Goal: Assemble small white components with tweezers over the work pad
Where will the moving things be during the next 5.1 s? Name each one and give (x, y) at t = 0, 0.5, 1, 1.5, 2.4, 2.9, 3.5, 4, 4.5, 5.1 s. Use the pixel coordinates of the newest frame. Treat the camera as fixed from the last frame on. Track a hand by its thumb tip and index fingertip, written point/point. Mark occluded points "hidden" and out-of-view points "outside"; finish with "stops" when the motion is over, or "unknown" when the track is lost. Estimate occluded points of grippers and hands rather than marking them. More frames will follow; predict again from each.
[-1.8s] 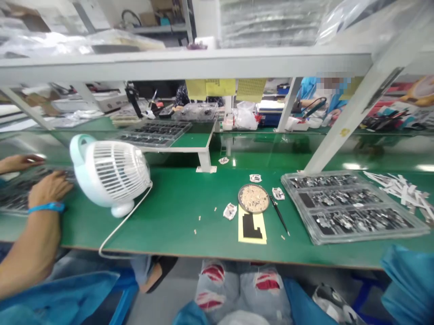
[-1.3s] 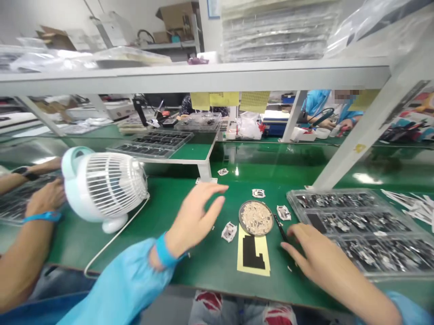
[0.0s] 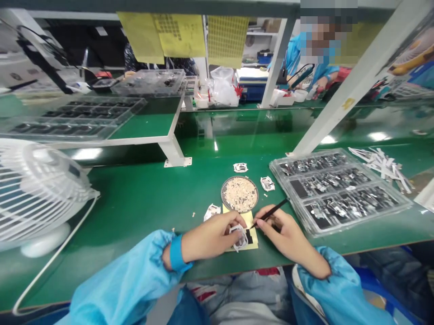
black tweezers: (270, 213) (271, 214) (276, 229) (277, 232) (275, 226) (283, 227) (272, 234) (260, 210) (338, 204) (330, 205)
white plastic housing: (239, 237) (240, 237) (240, 237) (239, 237) (240, 239) (240, 240) (239, 239) (241, 235) (243, 226) (239, 222)
left hand: (244, 234)/(247, 229) (240, 236)/(248, 230) (237, 236)/(249, 232) (237, 236)/(249, 232) (240, 243)/(251, 235) (236, 240)/(250, 233) (240, 241)/(254, 232) (238, 239)/(242, 241) (247, 230)/(240, 220) (240, 208)/(244, 212)
right hand: (258, 221)/(257, 218) (260, 222)/(258, 219) (262, 237)/(256, 229) (261, 239)/(254, 231) (257, 240)/(253, 233) (265, 240)/(263, 233) (253, 241)/(247, 231) (244, 218)/(249, 216) (332, 208)/(317, 202) (319, 214)/(315, 204)

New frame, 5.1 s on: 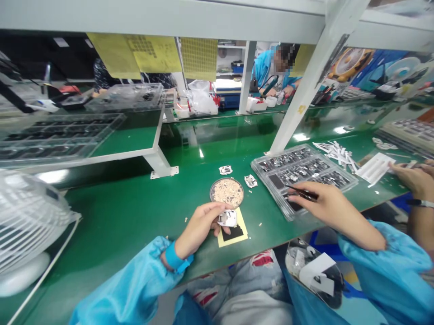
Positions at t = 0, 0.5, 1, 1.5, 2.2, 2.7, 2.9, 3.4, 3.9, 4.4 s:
black tweezers: (302, 191) (250, 192) (251, 210) (264, 206) (249, 208) (253, 200) (253, 199) (242, 201) (239, 199) (249, 196)
white plastic housing: (228, 218) (229, 227) (224, 216) (224, 215) (227, 212) (230, 210) (231, 209) (230, 209) (228, 208) (226, 207)
small dark metal insert: hidden (234, 208) (246, 215) (252, 218) (229, 214) (231, 211) (232, 210) (231, 210) (228, 209) (228, 207)
left hand: (227, 205)/(232, 209) (234, 210)/(233, 217) (226, 204)/(229, 206) (224, 205)/(229, 205) (222, 202)/(226, 203) (232, 216)/(232, 201) (232, 215)/(231, 201) (233, 213)/(232, 203) (229, 210)/(228, 203) (226, 210)/(228, 201)
right hand: (291, 199)/(289, 192) (236, 200)/(232, 193) (247, 220)/(246, 208) (255, 214)/(257, 209) (235, 217)/(238, 208) (238, 208)/(247, 207) (237, 208)/(246, 206) (228, 209)/(231, 204) (225, 204)/(230, 206) (239, 201)/(238, 198)

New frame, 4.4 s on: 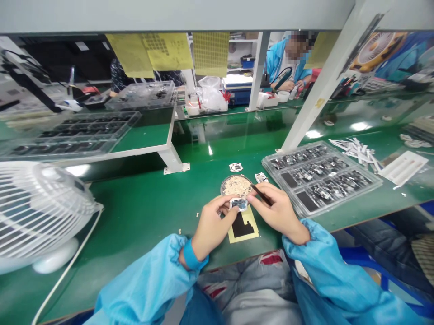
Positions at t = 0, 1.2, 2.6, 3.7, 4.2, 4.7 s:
black tweezers: (261, 194) (258, 200) (253, 187) (265, 203) (266, 205) (278, 208)
white plastic housing: (238, 204) (234, 205) (223, 174) (204, 158) stops
white plastic housing: (235, 167) (235, 167) (235, 167) (228, 189) (240, 225) (241, 223)
small dark metal insert: (239, 204) (238, 207) (222, 177) hidden hidden hidden
left hand: (238, 207)/(239, 198) (235, 207)/(240, 200) (219, 177)/(219, 166) (230, 181)/(232, 180) (240, 223)/(244, 214) (249, 220)/(246, 219)
right hand: (251, 199)/(249, 196) (250, 206)/(248, 200) (249, 190)/(245, 190) (255, 212)/(254, 209) (256, 212)/(257, 212) (263, 217)/(261, 211)

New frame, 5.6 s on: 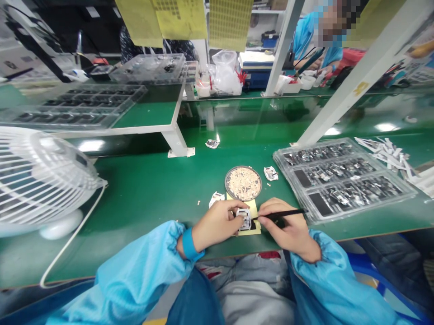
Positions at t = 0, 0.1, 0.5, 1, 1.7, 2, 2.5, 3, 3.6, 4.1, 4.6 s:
black tweezers: (279, 214) (278, 213) (285, 222) (339, 169) (263, 208) (265, 195) (262, 203) (266, 199) stops
white plastic housing: (243, 218) (243, 218) (243, 218) (241, 218) (246, 235) (241, 223) (245, 206) stops
small dark metal insert: hidden hidden hidden hidden hidden (248, 200) (247, 211) (247, 207) stops
left hand: (242, 218)/(248, 210) (242, 221)/(248, 211) (246, 219)/(248, 210) (252, 218)/(243, 211) (258, 221)/(253, 223) (251, 206)/(247, 215) (245, 206)/(248, 197) (250, 213)/(249, 196) (252, 215)/(249, 195) (243, 203)/(248, 192) (245, 204)/(249, 192)
right hand: (263, 222)/(260, 214) (261, 223)/(259, 214) (267, 231)/(265, 229) (326, 173)/(327, 170) (257, 213)/(246, 202) (256, 202)/(254, 203) (252, 208)/(252, 217) (254, 206)/(256, 209) (249, 208)/(253, 199) stops

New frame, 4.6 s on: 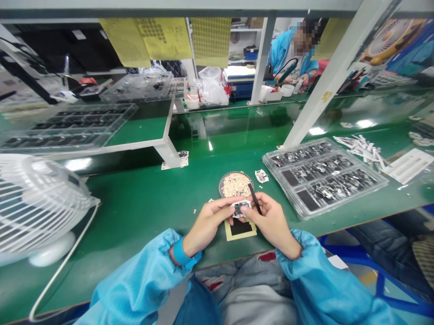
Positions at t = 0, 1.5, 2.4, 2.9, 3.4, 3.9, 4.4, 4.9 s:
black tweezers: (255, 200) (280, 208) (264, 202) (257, 208) (256, 203) (256, 200) (254, 207) (252, 206)
white plastic housing: (241, 209) (234, 213) (230, 216) (232, 212) (235, 209) (235, 210) (230, 211) (228, 212)
small dark metal insert: (239, 210) (245, 217) (243, 217) (242, 212) (240, 209) (238, 209) stops
left hand: (237, 207)/(242, 196) (243, 212)/(248, 204) (242, 213)/(246, 203) (240, 210)/(243, 203) (241, 214)/(244, 206) (238, 212)/(239, 205) (235, 212)/(242, 205) (236, 211)/(241, 209)
right hand: (243, 209)/(246, 202) (262, 220)/(257, 210) (253, 200)/(259, 204) (239, 216)/(245, 209) (240, 208)/(247, 214) (240, 207)/(242, 203) (248, 215)/(243, 205) (246, 212)/(241, 207)

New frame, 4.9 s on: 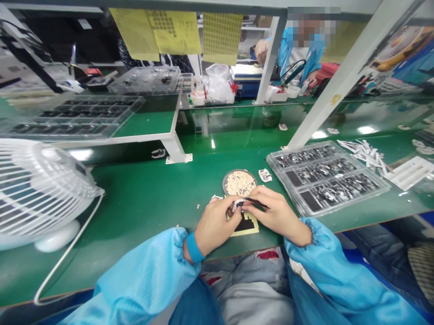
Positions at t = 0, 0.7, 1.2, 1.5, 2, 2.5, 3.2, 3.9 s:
black tweezers: (256, 203) (271, 185) (276, 192) (267, 199) (275, 201) (272, 207) (272, 203) (271, 207)
white plastic housing: (238, 206) (210, 157) (208, 149) stops
white plastic housing: (216, 200) (216, 200) (216, 204) (224, 203) (240, 210) stops
left hand: (240, 208)/(245, 206) (208, 154)/(209, 157) (224, 211)/(212, 200) (228, 210)/(226, 194) (243, 210)/(236, 206) (242, 207)/(235, 203) (243, 206)/(237, 204) (240, 201)/(238, 203)
right hand: (250, 209)/(244, 204) (264, 189)/(258, 193) (263, 197)/(261, 203) (253, 208)/(254, 205) (256, 208)/(256, 206) (253, 213)/(252, 206) (254, 213)/(255, 205) (252, 217)/(252, 208)

